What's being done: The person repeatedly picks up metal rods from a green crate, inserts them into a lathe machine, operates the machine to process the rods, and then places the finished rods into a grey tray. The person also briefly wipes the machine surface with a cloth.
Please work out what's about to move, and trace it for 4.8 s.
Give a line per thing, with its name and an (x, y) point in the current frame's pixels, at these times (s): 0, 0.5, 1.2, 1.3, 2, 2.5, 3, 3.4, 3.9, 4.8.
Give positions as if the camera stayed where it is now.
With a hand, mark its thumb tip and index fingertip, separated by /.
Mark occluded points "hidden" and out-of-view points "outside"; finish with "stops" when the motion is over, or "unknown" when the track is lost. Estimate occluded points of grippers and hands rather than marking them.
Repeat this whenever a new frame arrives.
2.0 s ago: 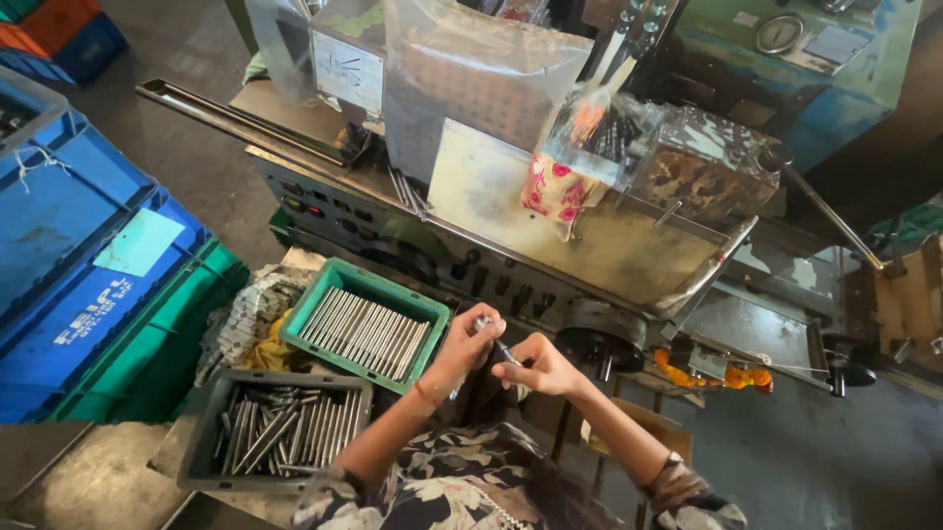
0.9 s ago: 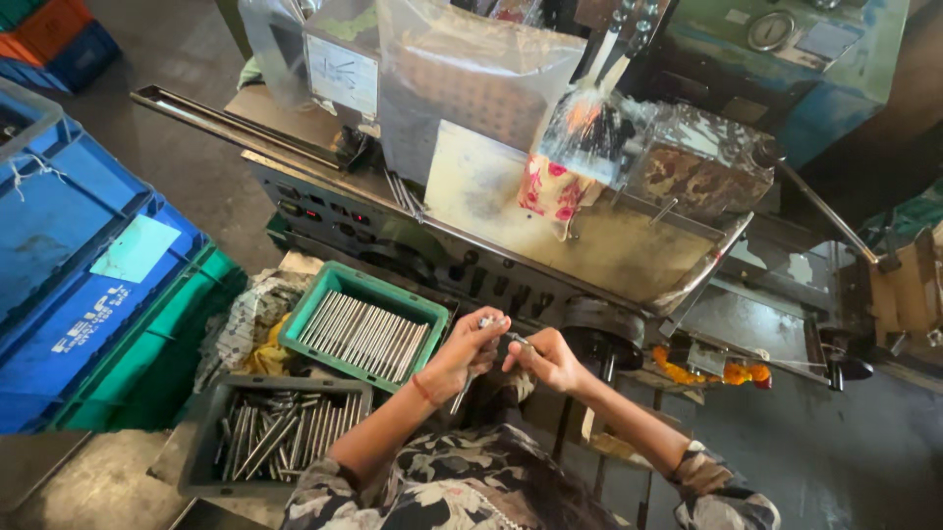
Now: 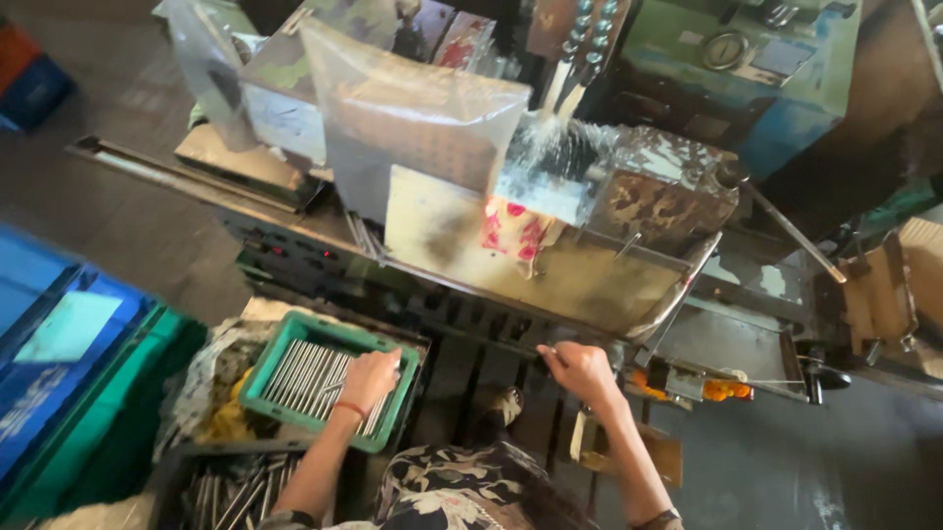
steel rod: (351, 384) (500, 257) (546, 190) (546, 188) (545, 173) (554, 146) (544, 156) (539, 162) (540, 150) (533, 159)
steel rod: hidden hidden hidden hidden (534, 144) (546, 146) (540, 158) (534, 165) (537, 155) (528, 162)
metal ring clamp: hidden hidden hidden hidden hidden (527, 124) (520, 141) (514, 143) (513, 136) (508, 147)
long metal tailstock lever: (796, 233) (773, 218) (776, 239) (777, 239) (772, 246) (778, 239) stops
left hand: (400, 374)/(394, 358) (551, 234)/(553, 228) (546, 135)/(533, 138) (545, 136)/(532, 138) (540, 134)/(532, 129) (556, 125)/(542, 116) (550, 133)/(529, 130) (534, 132)/(525, 131) (545, 128)/(518, 125) (529, 128)/(517, 133)
right hand: (538, 350)/(563, 362) (798, 238)/(797, 249) (823, 265)/(817, 288) (827, 268)/(818, 291) (824, 280)/(815, 307) (835, 270)/(827, 293) (835, 269)/(826, 292) (838, 269)/(824, 294) (839, 267)/(828, 291) (841, 266)/(833, 288)

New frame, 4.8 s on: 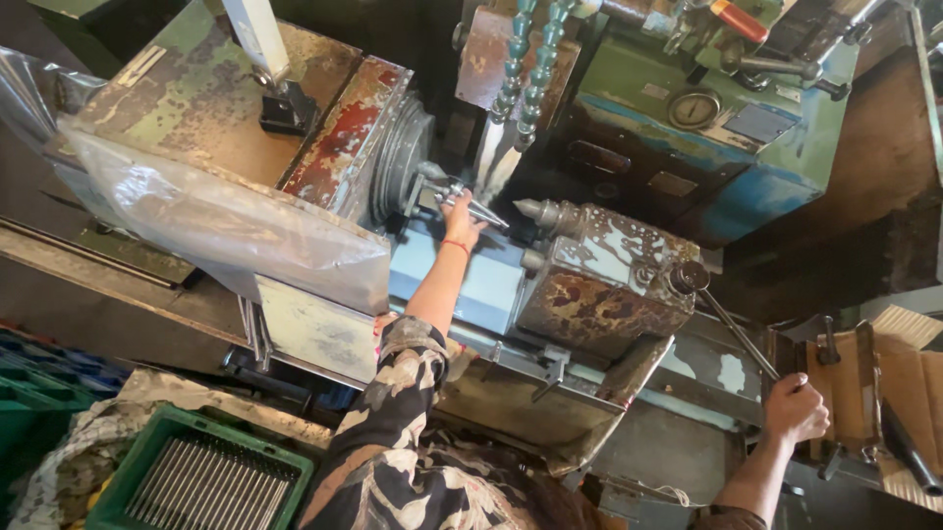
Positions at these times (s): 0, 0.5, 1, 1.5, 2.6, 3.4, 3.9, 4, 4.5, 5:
steel rod: (477, 209) (477, 196) (483, 196) (484, 195) (487, 180) hidden hidden hidden hidden hidden
steel rod: (471, 213) (472, 192) (480, 190) (479, 189) (342, 379) (306, 434) (302, 447) (300, 463) (322, 441) (345, 442)
metal ring clamp: (449, 194) (448, 187) (448, 184) (450, 182) (450, 169) hidden hidden hidden hidden hidden
metal ring clamp: hidden hidden hidden hidden (333, 379) (285, 436) (258, 455) (262, 471) (278, 433) (320, 443)
long metal tailstock lever: (741, 336) (742, 338) (741, 346) (744, 344) (718, 387) stops
flat metal snap gauge: hidden hidden hidden hidden hidden (328, 432) (335, 450) (339, 442) (387, 425) (369, 430)
left hand: (472, 177)/(461, 179) (465, 168)/(454, 165) (464, 168)/(452, 168) (463, 165)/(456, 166) (356, 384)/(339, 390) (267, 414)/(265, 406) (240, 425)/(242, 449) (243, 438)/(242, 456) (254, 414)/(264, 427) (316, 415)/(305, 436)
right hand: (807, 364)/(797, 383) (807, 366)/(792, 386) (790, 378)/(781, 396) (771, 390)/(781, 389) (591, 353)/(605, 355) (321, 439)/(334, 434) (332, 453)/(344, 451) (334, 446)/(348, 445) (379, 425)/(394, 430) (366, 432)/(375, 434)

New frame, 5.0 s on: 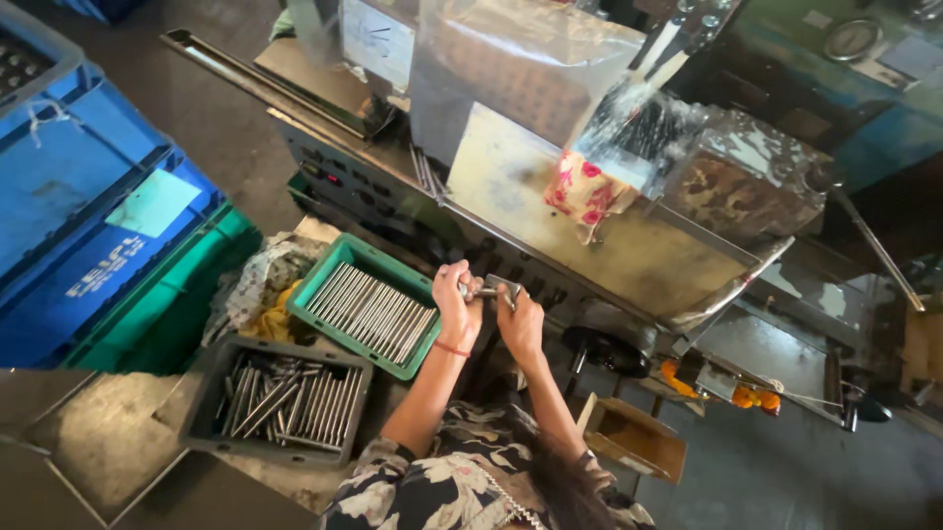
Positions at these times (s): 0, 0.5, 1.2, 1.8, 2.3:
steel rod: (485, 291) (429, 278) (431, 281) (400, 298) (438, 301)
metal ring clamp: (464, 289) (401, 251) (431, 276) (399, 293) (457, 243)
flat metal snap gauge: (502, 289) (703, 231) hidden hidden hidden
small hex key: hidden hidden (463, 278) (438, 288) hidden
left hand: (465, 264)/(453, 280) (421, 242)/(420, 258) (453, 264)/(445, 288) (417, 270)/(408, 295) (449, 303)/(438, 301)
right hand: (501, 288)/(506, 294) (691, 217)/(706, 226) (481, 274)/(472, 289) (432, 282)/(430, 282) (490, 253)/(488, 254)

